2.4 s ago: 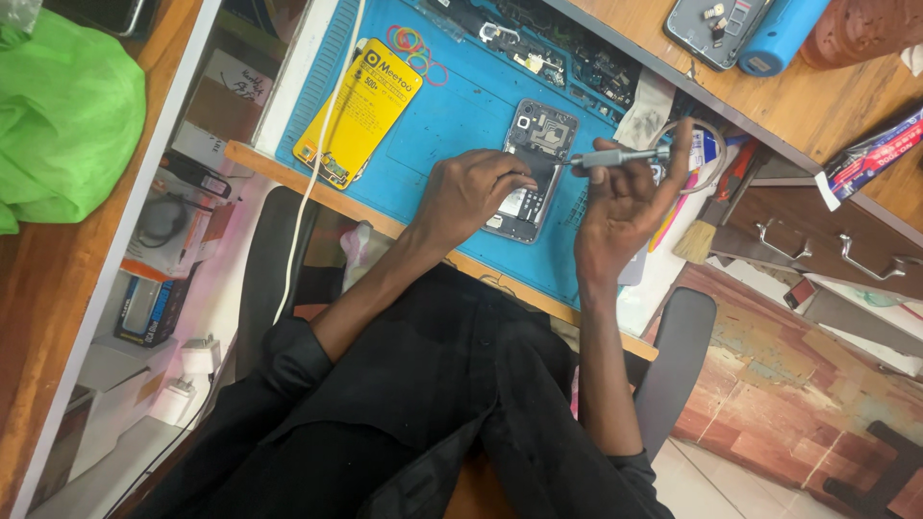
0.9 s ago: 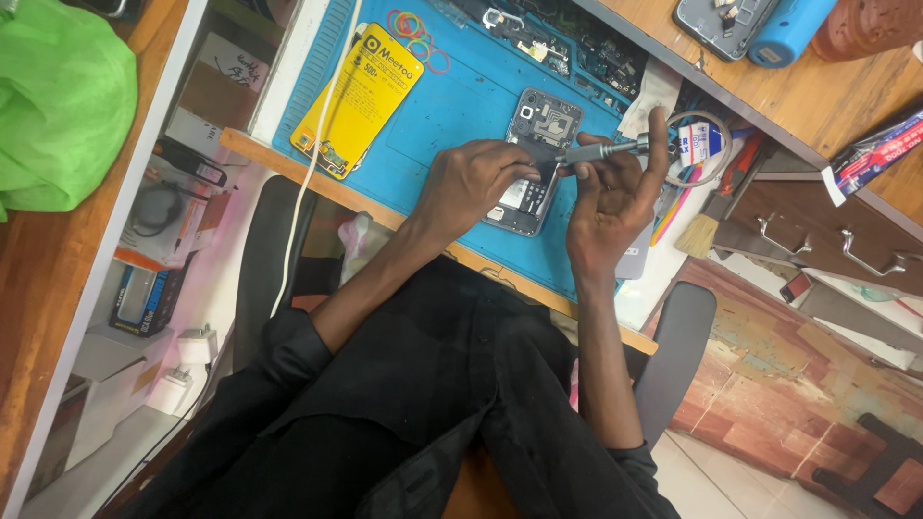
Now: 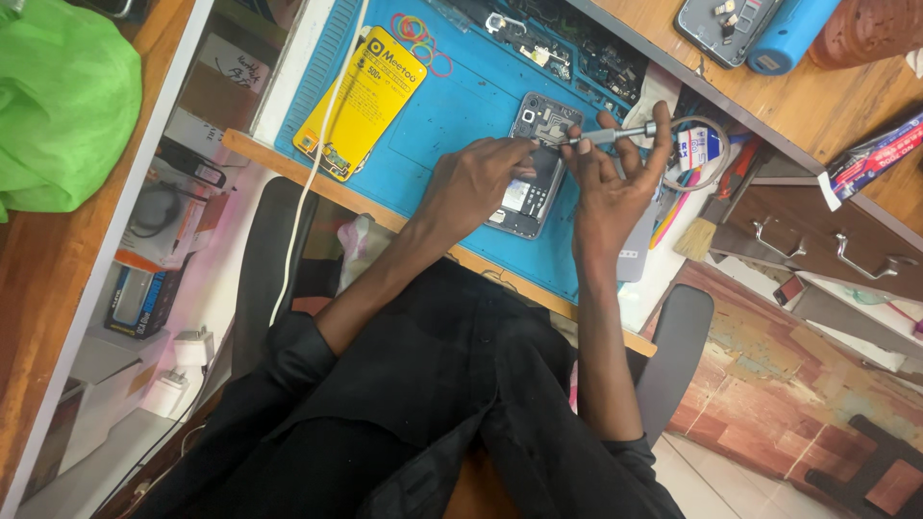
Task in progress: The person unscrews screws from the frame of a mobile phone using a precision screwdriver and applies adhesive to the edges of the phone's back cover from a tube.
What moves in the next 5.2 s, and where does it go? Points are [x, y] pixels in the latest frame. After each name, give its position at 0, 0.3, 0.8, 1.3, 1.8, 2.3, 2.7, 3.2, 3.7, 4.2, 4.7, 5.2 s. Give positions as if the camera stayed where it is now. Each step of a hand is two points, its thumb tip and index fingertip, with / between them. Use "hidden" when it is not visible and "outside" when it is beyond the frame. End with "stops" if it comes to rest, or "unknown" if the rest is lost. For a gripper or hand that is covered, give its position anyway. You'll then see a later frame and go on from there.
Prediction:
silver precision screwdriver: [607, 136] [607, 135] [606, 134] [606, 138] [574, 135] [571, 133] [577, 129] [569, 133] [596, 136] [576, 145] stops
right hand: [584, 144]/[662, 109] [585, 144]/[662, 110] [579, 141]/[661, 107] [582, 144]/[661, 111] [558, 146]/[595, 106] [570, 146]/[580, 108] [556, 146]/[594, 100] [568, 149]/[584, 98] [572, 143]/[651, 102] [561, 154]/[636, 107] stops

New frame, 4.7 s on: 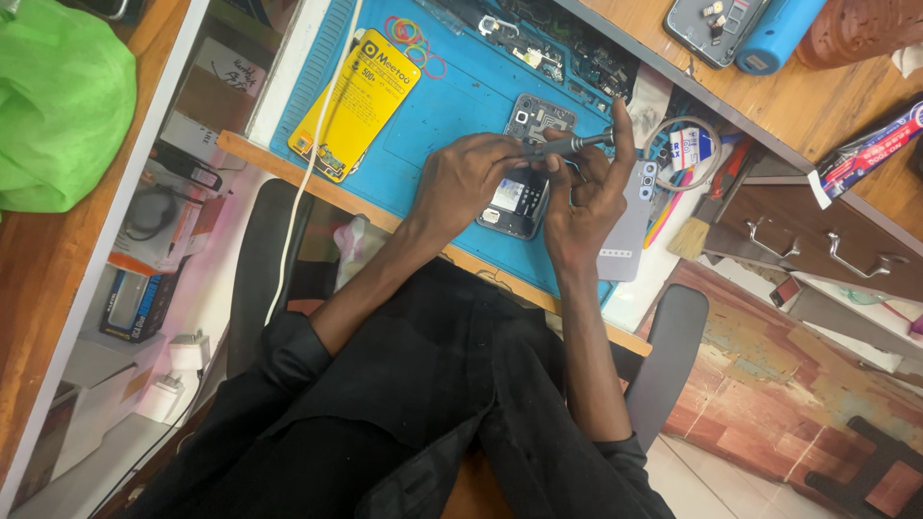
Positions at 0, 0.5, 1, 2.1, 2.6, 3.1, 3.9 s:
silver precision screwdriver: [567, 146] [570, 145] [623, 93] [592, 98] [580, 92] [589, 89] [568, 122]
left hand: [510, 163]/[518, 148] [513, 161]/[516, 144] [528, 170]/[512, 159] [526, 166]/[508, 155] [524, 159]/[512, 153] [519, 167]/[512, 154] [510, 149]/[505, 139]
right hand: [551, 154]/[626, 107] [554, 154]/[630, 108] [600, 100]/[685, 65] [582, 108]/[639, 65] [564, 107]/[607, 55] [570, 105]/[605, 56] [548, 130]/[625, 78]

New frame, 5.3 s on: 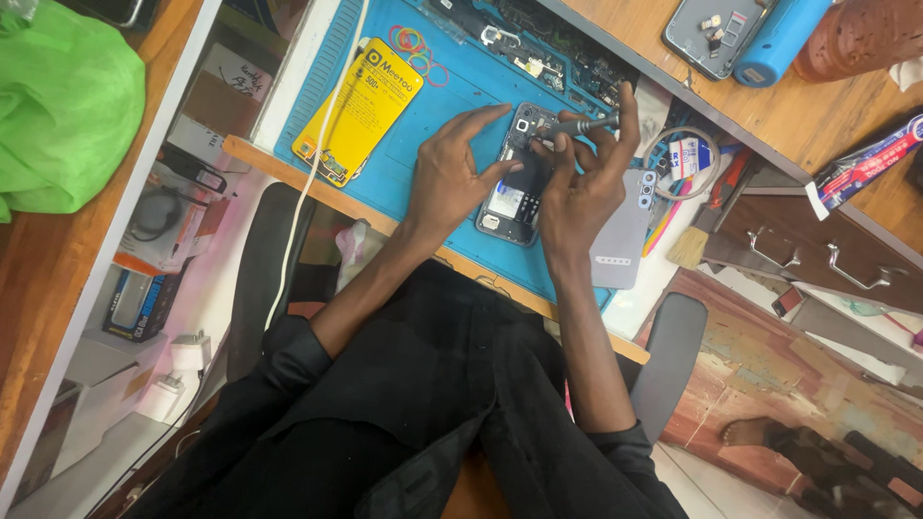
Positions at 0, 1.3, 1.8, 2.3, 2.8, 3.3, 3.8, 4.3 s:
silver precision screwdriver: [577, 127] [546, 130] [541, 130] [538, 132] [523, 127] [536, 131] [486, 147] [471, 146]
left hand: [520, 172]/[503, 106] [516, 164]/[511, 117] [512, 163]/[499, 127] [501, 166]/[501, 156] [491, 180]/[497, 153] [435, 146]/[437, 129] [397, 121]/[396, 104] [395, 119]/[394, 105]
right hand: [560, 136]/[630, 91] [543, 143]/[548, 100] [541, 142]/[545, 93] [529, 139]/[540, 97] [541, 145]/[523, 90] [546, 148]/[534, 103] [487, 154]/[526, 95] [463, 158]/[499, 99]

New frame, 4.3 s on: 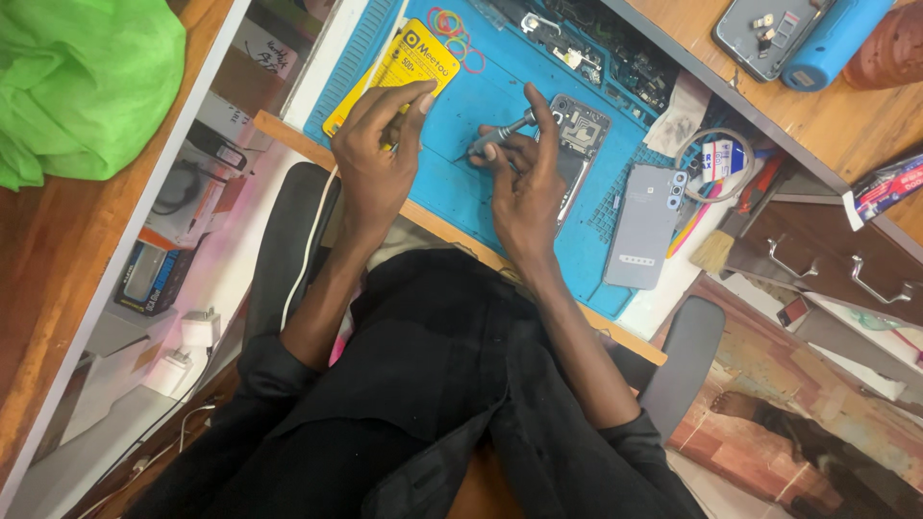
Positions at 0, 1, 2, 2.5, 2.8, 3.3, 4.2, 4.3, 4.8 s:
silver precision screwdriver: [500, 134] [533, 129] [545, 126] [685, 126] [677, 126] [669, 123] [677, 130] stops
left hand: [428, 100]/[428, 86] [477, 157]/[471, 143] [478, 155]/[474, 138] [515, 163]/[522, 151] [559, 170]/[574, 145] [558, 174]/[562, 163] [562, 180]/[557, 169] stops
right hand: [491, 145]/[534, 87] [524, 135]/[580, 88] [534, 132]/[596, 88] [661, 124]/[739, 111] [658, 124]/[743, 114] [649, 125]/[736, 109] [669, 118]/[722, 113] stops

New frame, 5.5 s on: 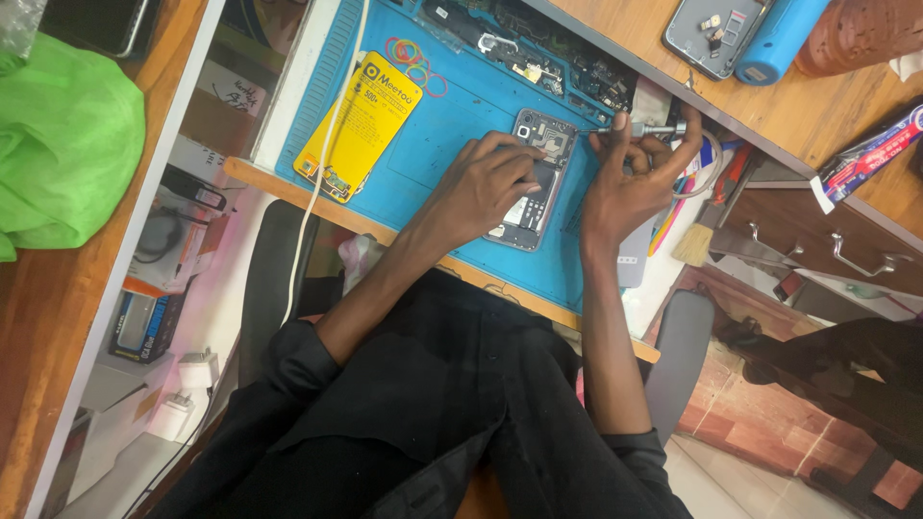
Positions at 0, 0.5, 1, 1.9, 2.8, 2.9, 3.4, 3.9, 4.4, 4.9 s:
silver precision screwdriver: [637, 130] [636, 131] [603, 126] [610, 116] [576, 141] [573, 141] [566, 141] [602, 133] [590, 128] [563, 127]
left hand: [533, 193]/[529, 181] [533, 193]/[527, 184] [534, 195]/[526, 183] [510, 157]/[505, 146] [504, 158]/[507, 149] [506, 159]/[510, 147] [508, 159]/[512, 147] [501, 153]/[500, 144] [507, 159]/[502, 151] [491, 146]/[501, 139]
right hand: [622, 119]/[691, 103] [618, 119]/[684, 101] [595, 130]/[629, 90] [597, 130]/[632, 81] [560, 147]/[637, 102] [555, 147]/[630, 102] [554, 149]/[618, 97] [588, 136]/[662, 93] [578, 138]/[637, 85] [567, 141]/[574, 86]

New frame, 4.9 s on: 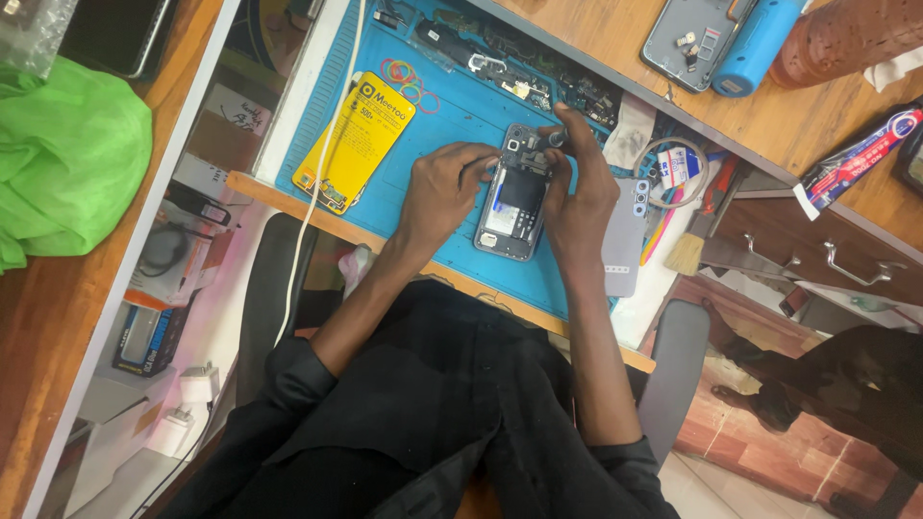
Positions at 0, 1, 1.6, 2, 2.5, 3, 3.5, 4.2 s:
silver precision screwdriver: [554, 138] [555, 136] [553, 137] [557, 137] [548, 135] [548, 147] [550, 143] [579, 107]
left hand: [487, 158]/[496, 151] [502, 164]/[501, 157] [507, 173]/[502, 168] [505, 170]/[500, 165] [499, 165]/[498, 156] [495, 163]/[501, 153] [496, 165]/[498, 156] [509, 184]/[499, 121]
right hand: [558, 152]/[562, 100] [558, 143]/[562, 100] [561, 150]/[567, 95] [538, 143]/[569, 97] [547, 148]/[554, 100] [533, 154]/[594, 104] [534, 150]/[597, 101] [562, 113]/[622, 61]

